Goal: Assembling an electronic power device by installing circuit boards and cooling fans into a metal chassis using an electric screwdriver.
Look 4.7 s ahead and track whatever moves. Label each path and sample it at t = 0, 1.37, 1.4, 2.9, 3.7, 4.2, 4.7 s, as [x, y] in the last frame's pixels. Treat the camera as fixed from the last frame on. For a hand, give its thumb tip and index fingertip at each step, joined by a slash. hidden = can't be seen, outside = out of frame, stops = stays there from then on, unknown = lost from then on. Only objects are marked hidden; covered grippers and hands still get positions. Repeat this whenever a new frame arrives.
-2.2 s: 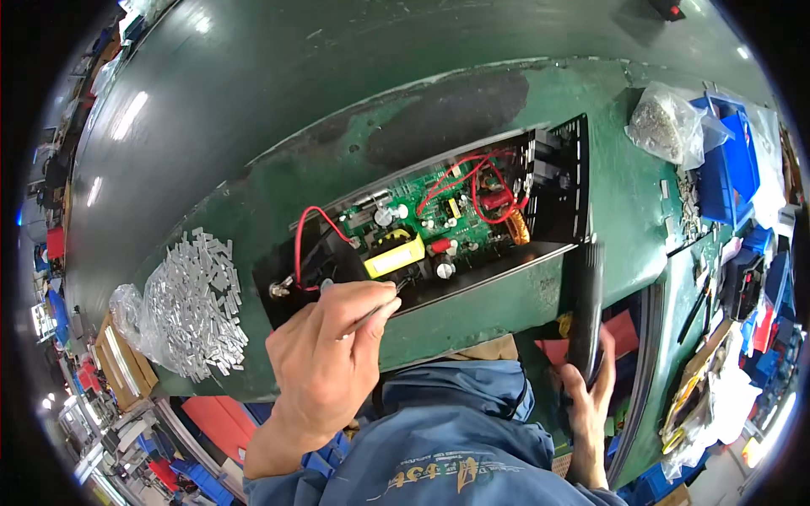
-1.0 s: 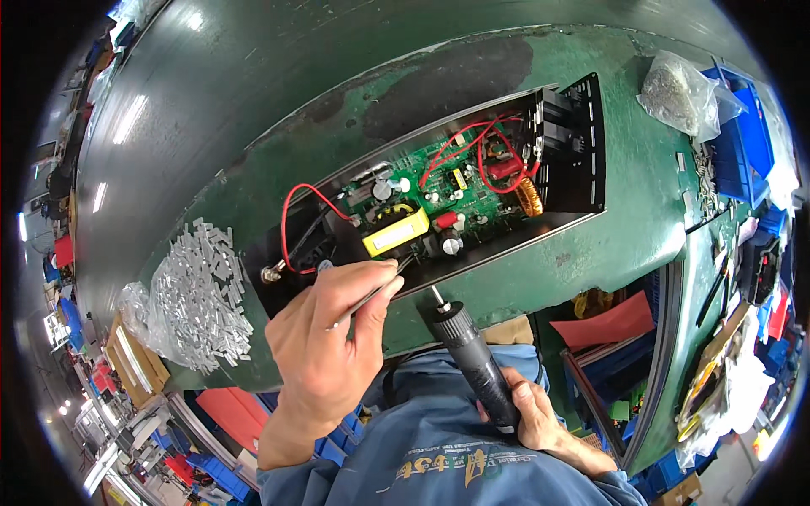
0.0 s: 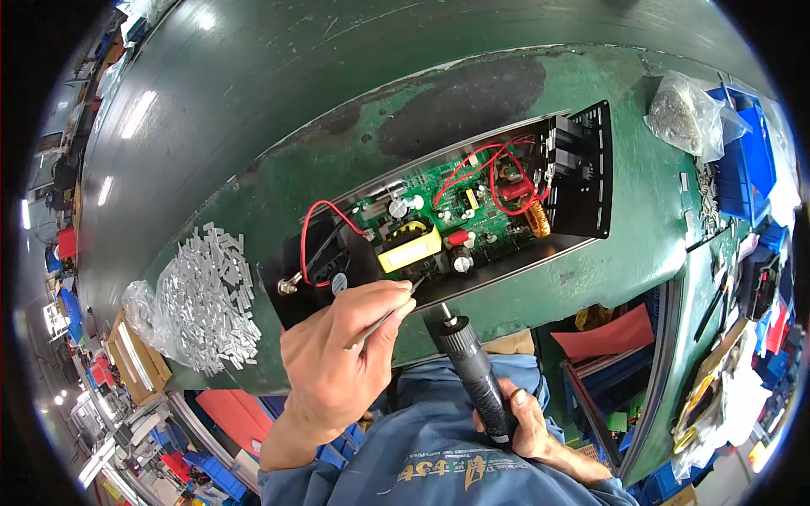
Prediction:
black electric screwdriver: [477, 377] [477, 378] [477, 378] [480, 375] [477, 376] [477, 375] [493, 365]
metal tweezers: [387, 312] [391, 324] [391, 324] [388, 312] [200, 467] [409, 365] [359, 361]
left hand: [401, 306]/[391, 294] [404, 312]/[399, 302] [404, 312]/[398, 302] [386, 308]/[407, 292] [386, 376]/[380, 339] [391, 323]/[402, 292] [391, 319]/[396, 303]
right hand: [519, 393]/[469, 392] [510, 394]/[466, 394] [510, 393]/[466, 394] [523, 392]/[475, 392] [527, 392]/[475, 387] [511, 394]/[472, 380] [534, 379]/[489, 376]

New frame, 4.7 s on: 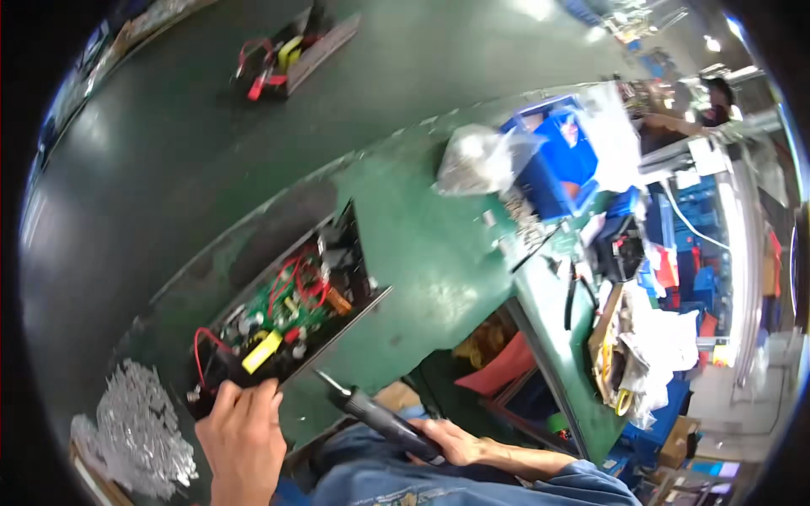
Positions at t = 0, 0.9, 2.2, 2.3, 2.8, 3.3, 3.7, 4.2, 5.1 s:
open black chassis with circuit board and fan: [294, 56] [294, 56] [596, 103] [603, 122] [597, 126] stops
black electric screwdriver: [386, 421] [460, 253] stops
metal tweezers: [269, 444] [233, 454] [227, 444] [223, 434] [182, 434] [178, 417] [178, 408] [152, 411] [130, 440]
left hand: [277, 404]/[274, 391] [221, 435]/[220, 432] [224, 423]/[219, 426] [224, 428]/[217, 431] [176, 420]/[169, 421] [180, 408]/[168, 401] [170, 403]/[162, 401] [148, 398]/[155, 399] [127, 437]/[134, 426]
right hand: [423, 420]/[391, 432] [327, 53]/[317, 35] [614, 132]/[620, 130] [607, 138]/[616, 137] [587, 172]/[590, 151] [440, 343]/[425, 325] [407, 369]/[393, 359] [324, 433]/[304, 433] [186, 373]/[177, 377]

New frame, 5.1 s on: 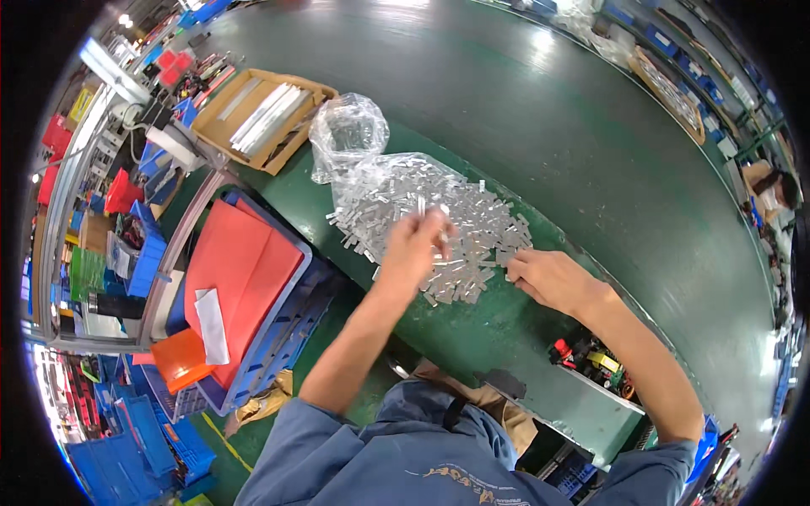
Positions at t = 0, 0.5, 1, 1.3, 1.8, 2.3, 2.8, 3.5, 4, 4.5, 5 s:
black electric screwdriver: [640, 433] [640, 433] [640, 433] [640, 433] [640, 433] [640, 433] [640, 433] [559, 452] stops
metal tweezers: [423, 213] [296, 169] [377, 257] [460, 343] [579, 380] [608, 382] [604, 387] [605, 384] [606, 390] [603, 392] [612, 403]
small silver metal plate: hidden hidden hidden hidden [597, 404] [611, 411] [620, 391] [617, 391] [619, 391] [618, 392] hidden
left hand: [433, 212]/[441, 220] [300, 163]/[309, 168] [329, 246]/[329, 229] [449, 325]/[456, 310] [586, 388]/[588, 377] [611, 390]/[608, 379] [604, 390]/[614, 381] [604, 386]/[614, 383] [604, 392]/[616, 385] [602, 394]/[612, 388] [610, 398]/[621, 387]
right hand: [521, 285]/[517, 277] [495, 271]/[484, 256] [347, 229]/[344, 218] [479, 355]/[480, 341] [581, 421]/[583, 409] [603, 416]/[609, 404] [609, 461]/[634, 457] [536, 477]/[529, 466] [550, 479]/[530, 464] [559, 479]/[520, 463] [531, 479]/[520, 466]

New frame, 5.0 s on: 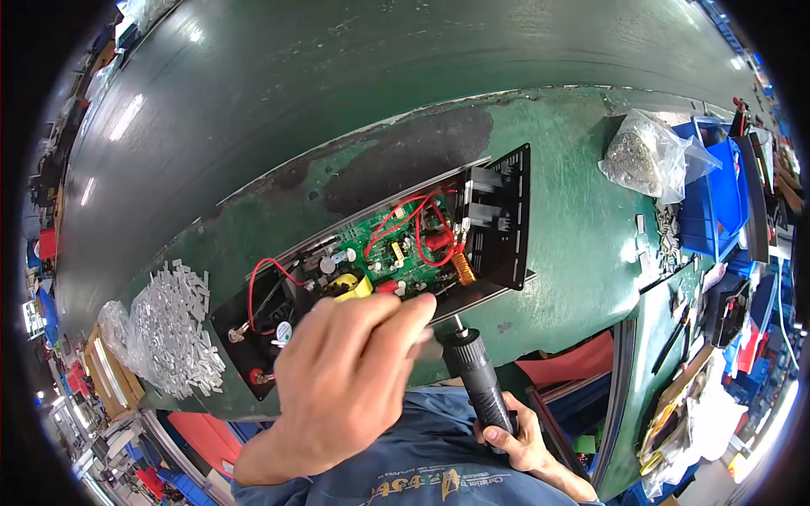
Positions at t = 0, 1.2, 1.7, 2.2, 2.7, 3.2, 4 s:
black electric screwdriver: [482, 386] [592, 261] [611, 231] stops
metal tweezers: [415, 348] [399, 360] [203, 401] [205, 401] [205, 404] [202, 400] [196, 396]
left hand: [405, 341]/[408, 305] [406, 338]/[406, 317] [203, 386]/[195, 379] [205, 393]/[203, 392] [208, 398]/[200, 390] [202, 392]/[194, 387] [199, 390]/[191, 387]
right hand: [480, 434]/[475, 405] [600, 314]/[589, 297] [541, 301]/[551, 279] [510, 278]/[505, 263] [517, 279]/[511, 262] [323, 421]/[293, 428] [298, 406]/[278, 407]

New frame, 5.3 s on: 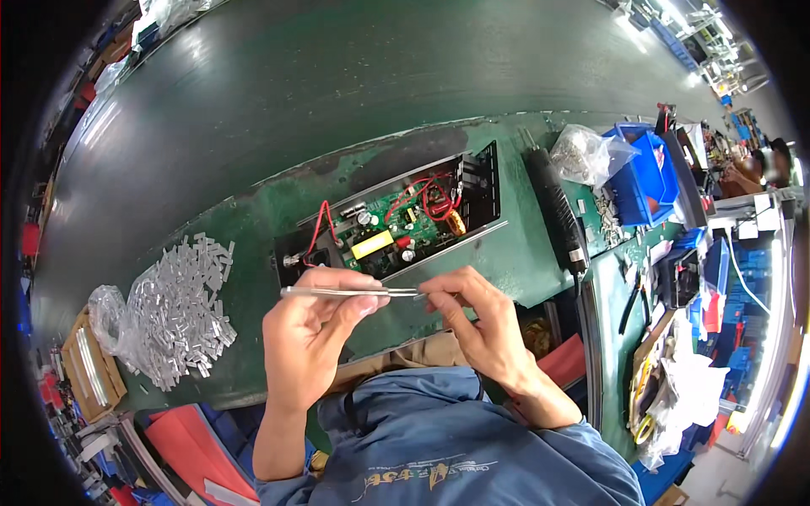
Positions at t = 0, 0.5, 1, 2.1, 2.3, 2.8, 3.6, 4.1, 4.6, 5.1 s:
black electric screwdriver: [558, 210] [558, 210] [558, 210] [451, 349] [450, 343] [457, 350] [455, 350] [456, 352] [456, 365] [450, 366]
metal tweezers: [351, 292] [379, 259] [380, 255] [382, 269] [382, 270] [383, 273] [389, 275] [350, 295] [429, 293] [435, 294]
small silver metal plate: [419, 295] [445, 270] [442, 254] [426, 246] [425, 247] [424, 247] [425, 248] hidden hidden hidden
left hand: [359, 298]/[354, 278] [391, 266]/[381, 248] [397, 261]/[389, 247] [397, 264]/[396, 248] unknown
right hand: [434, 298]/[421, 287] [457, 279]/[444, 267] [494, 267]/[498, 247] [457, 393]/[465, 364] [477, 379]/[466, 360] [477, 382]/[467, 362] [483, 374]/[460, 367] [476, 386]/[455, 382] [483, 383]/[452, 383] [486, 375]/[444, 382]

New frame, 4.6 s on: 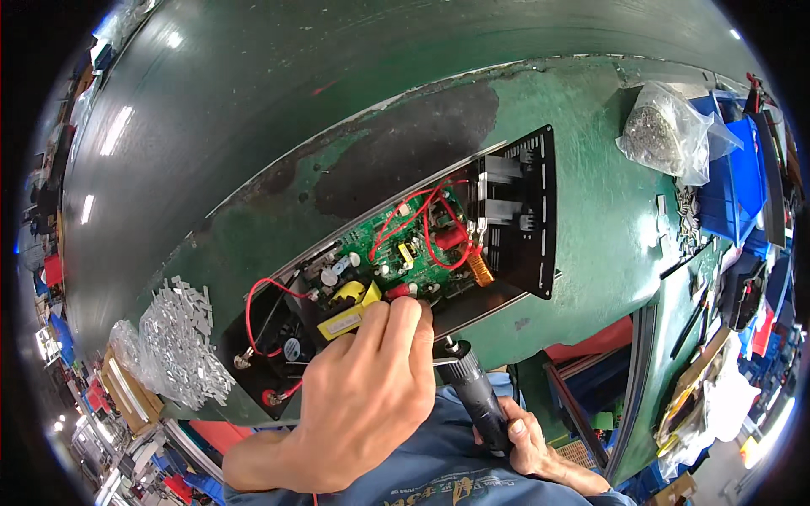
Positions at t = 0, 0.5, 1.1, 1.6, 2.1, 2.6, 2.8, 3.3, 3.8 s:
open black chassis with circuit board and fan: [392, 272] [392, 272] [392, 272] [299, 131] [155, 75] stops
open black chassis with circuit board and fan: [768, 158] [768, 158] [768, 158] [768, 158] [766, 138] hidden hidden [336, 307] [352, 302]
black electric screwdriver: [480, 398] [473, 398] [576, 365] [598, 264] stops
metal tweezers: [438, 362] [446, 360] hidden hidden [213, 218] [223, 317] [241, 341] [217, 386] hidden
left hand: [408, 345]/[408, 318] [414, 343]/[415, 317] [429, 438]/[423, 415] [234, 211]/[228, 209] [210, 201]/[200, 184] [217, 300]/[210, 290] [236, 321]/[230, 305] [209, 359]/[200, 333] [314, 250]/[276, 276]
right hand: [505, 427]/[476, 405] [511, 417]/[467, 404] [588, 389]/[553, 361] [666, 253]/[682, 224] [762, 177]/[771, 164] unknown

